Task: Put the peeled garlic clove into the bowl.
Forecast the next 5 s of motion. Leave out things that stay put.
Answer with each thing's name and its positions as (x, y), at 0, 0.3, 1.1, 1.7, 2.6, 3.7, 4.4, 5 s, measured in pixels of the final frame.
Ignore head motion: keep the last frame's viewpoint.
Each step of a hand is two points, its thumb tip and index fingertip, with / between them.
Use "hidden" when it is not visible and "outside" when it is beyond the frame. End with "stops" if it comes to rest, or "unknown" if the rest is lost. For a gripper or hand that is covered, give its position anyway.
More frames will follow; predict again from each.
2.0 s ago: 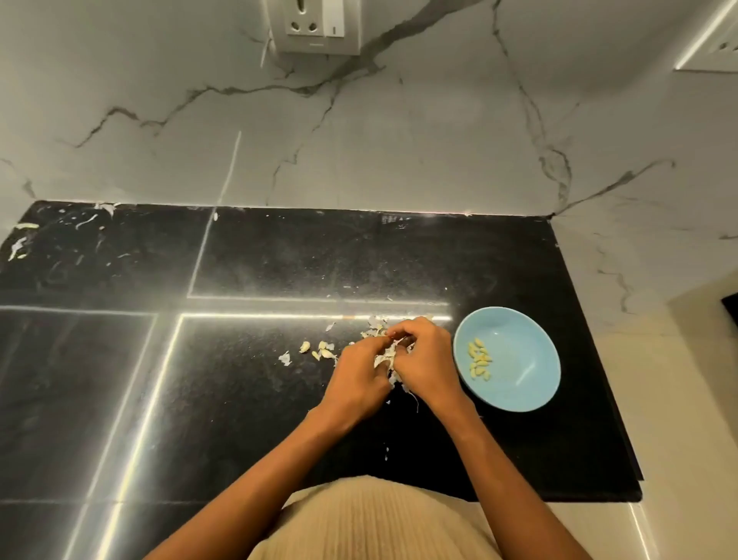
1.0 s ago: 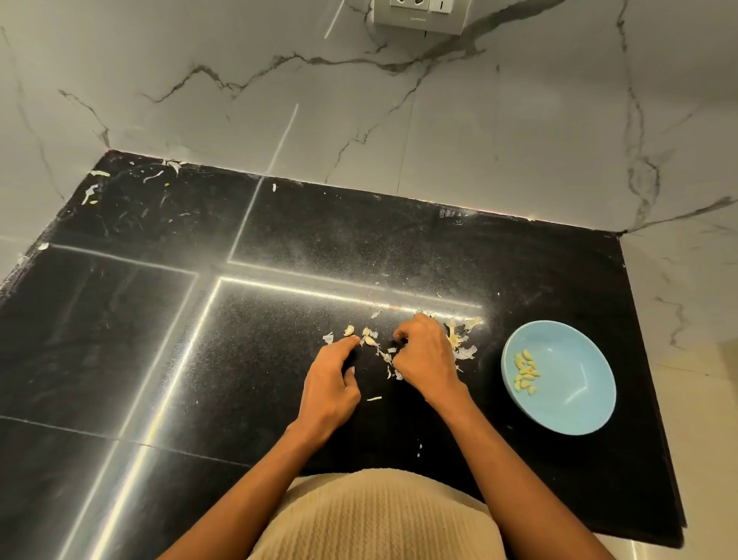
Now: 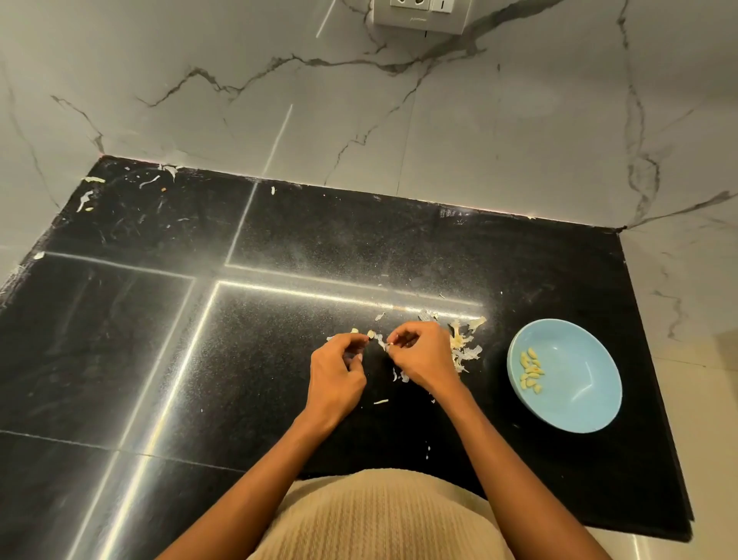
small garlic clove: (387, 344) (394, 338) (403, 340) (409, 329) (426, 328) (428, 311) (429, 311) (436, 307)
left hand: (357, 355)/(365, 336) (385, 347)/(389, 323) (355, 345)/(362, 327) (406, 335)/(407, 329) (422, 337)/(425, 338) (425, 313)/(424, 307) (421, 317)/(423, 308) (430, 313)/(431, 300)
right hand: (391, 352)/(386, 348) (392, 339)/(391, 331) (402, 343)/(404, 336) (415, 330)/(412, 328) (428, 328)/(431, 333) (433, 313)/(430, 312) (427, 317)/(425, 314) (440, 308)/(440, 305)

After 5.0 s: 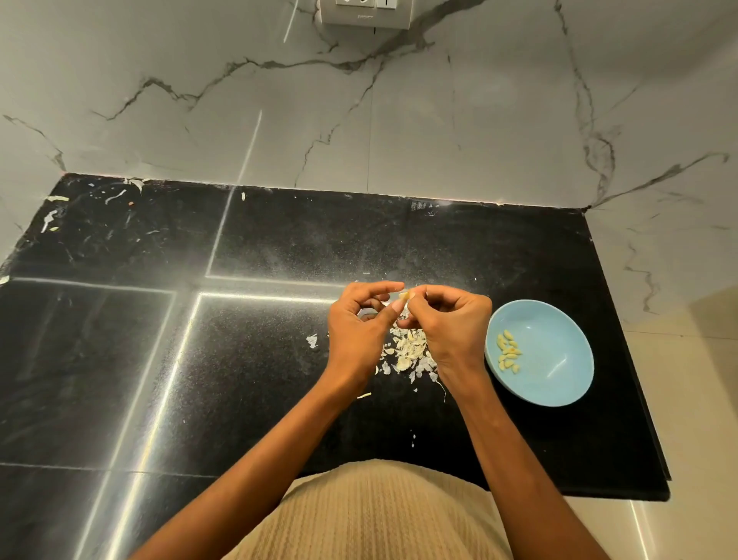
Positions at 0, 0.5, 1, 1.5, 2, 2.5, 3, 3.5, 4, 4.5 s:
small garlic clove: (405, 296) (400, 296) (381, 281) (398, 293) (405, 296) (406, 300) (408, 297) (409, 298) (409, 287) (415, 291)
left hand: (400, 302)/(399, 289) (391, 293)/(395, 289) (368, 281)/(375, 276) (391, 291)/(395, 283) (399, 291)/(400, 286) (399, 296)/(402, 290) (400, 295)/(404, 287) (402, 296)/(406, 287) (404, 288)/(403, 278) (409, 295)/(412, 286)
right hand: (408, 296)/(407, 293) (407, 293)/(405, 293) (424, 293)/(423, 292) (415, 304)/(428, 305) (408, 297)/(406, 293) (405, 301)/(405, 297) (410, 296)/(409, 294) (412, 296)/(410, 292) (409, 296)/(413, 280) (412, 295)/(418, 280)

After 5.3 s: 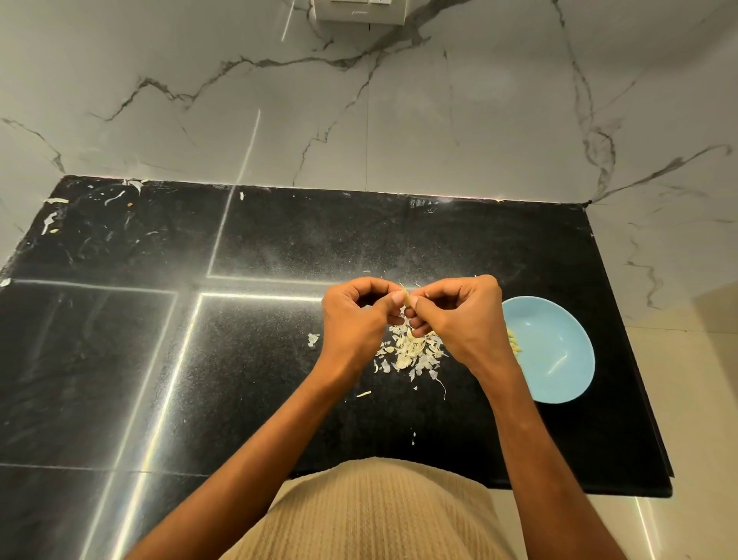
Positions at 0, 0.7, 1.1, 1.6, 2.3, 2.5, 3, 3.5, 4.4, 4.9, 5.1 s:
left hand: (400, 293)/(402, 294) (404, 298)/(406, 298) (405, 299)/(405, 288) (406, 291)/(409, 289) (402, 281)/(405, 280) (404, 283)/(406, 281) (404, 287)/(409, 285) (406, 293)/(415, 292) (406, 294)/(406, 295) (411, 308)/(416, 293) (410, 307)/(416, 293)

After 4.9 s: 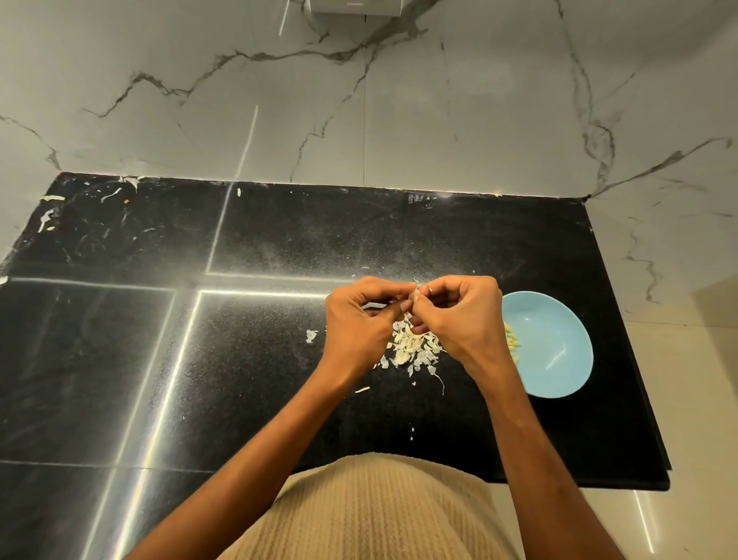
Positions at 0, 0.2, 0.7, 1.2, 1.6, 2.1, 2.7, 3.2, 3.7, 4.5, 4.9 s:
small garlic clove: (414, 296) (414, 295) (411, 300) (412, 302) (410, 302) (408, 296) (410, 294) (404, 283) (407, 289) (419, 301) (496, 327)
left hand: (408, 303)/(413, 288) (407, 302)/(413, 288) (399, 302)/(409, 291) (397, 306)/(409, 295) (402, 306)/(410, 294) (401, 298)/(410, 290) (405, 298)/(412, 300) (401, 289)/(409, 285) (406, 293)/(402, 286) (416, 303)/(416, 296) (464, 334)/(468, 315)
right hand: (413, 298)/(412, 298) (413, 300)/(412, 300) (411, 301)/(406, 304) (415, 303)/(407, 307) (425, 295)/(415, 298) (410, 297)/(417, 295) (417, 292)/(417, 298) (419, 290)/(423, 292) (422, 289)/(424, 293) (424, 298)/(426, 294) (500, 331)/(503, 327)

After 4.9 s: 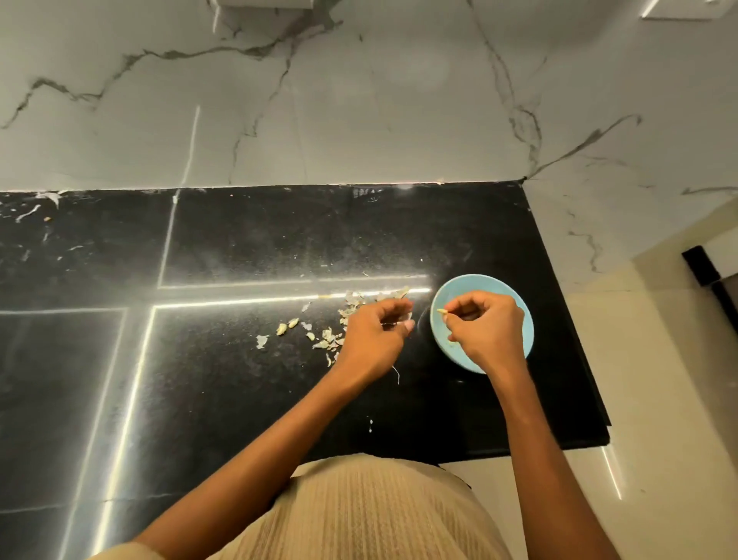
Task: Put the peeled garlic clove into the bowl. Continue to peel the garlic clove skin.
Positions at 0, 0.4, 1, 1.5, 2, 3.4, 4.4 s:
small garlic clove: (443, 312) (465, 325) (460, 325) (460, 325) (460, 325) hidden hidden
slender garlic clove: (293, 323) (293, 323) (293, 323) (291, 323) (297, 321) (352, 306) (342, 284)
left hand: (409, 323)/(412, 304) (441, 357)/(437, 316) (347, 352)/(349, 322) (282, 356)/(263, 319) (284, 347)/(277, 319) (340, 309)/(346, 303) (337, 284)/(338, 274)
right hand: (444, 316)/(445, 311) (470, 328)/(468, 319) (367, 338)/(352, 321) (301, 327)/(293, 320) (305, 320)/(299, 318) (358, 310)/(351, 307) (362, 291)/(360, 293)

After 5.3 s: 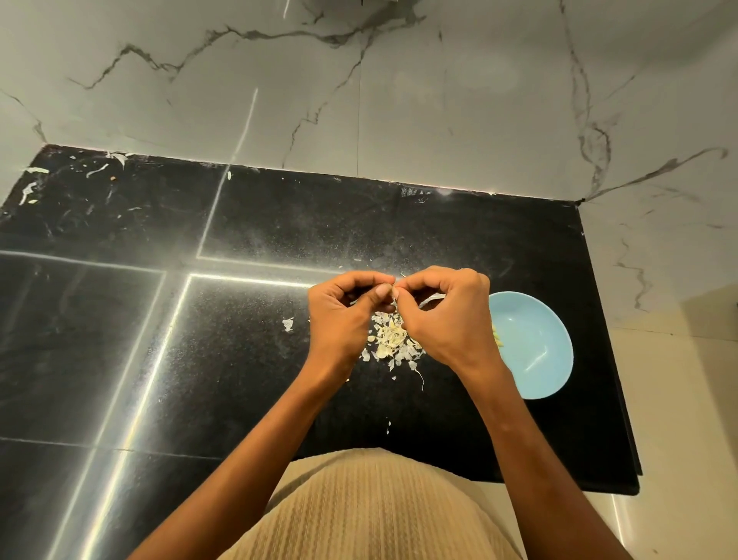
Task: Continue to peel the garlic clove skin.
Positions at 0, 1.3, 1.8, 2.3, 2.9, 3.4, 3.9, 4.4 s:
left hand: (385, 289)/(390, 280) (394, 286)/(399, 275) (390, 281)/(393, 274) (389, 276)/(393, 278) (396, 282)/(407, 290) (398, 286)/(406, 296) (394, 291)/(399, 293) (394, 283)/(389, 276)
right hand: (395, 287)/(392, 285) (407, 283)/(403, 285) (403, 280)/(395, 284) (402, 278)/(399, 279) (410, 277)/(404, 279) (410, 279)/(402, 286) (416, 287)/(409, 292) (413, 277)/(408, 287)

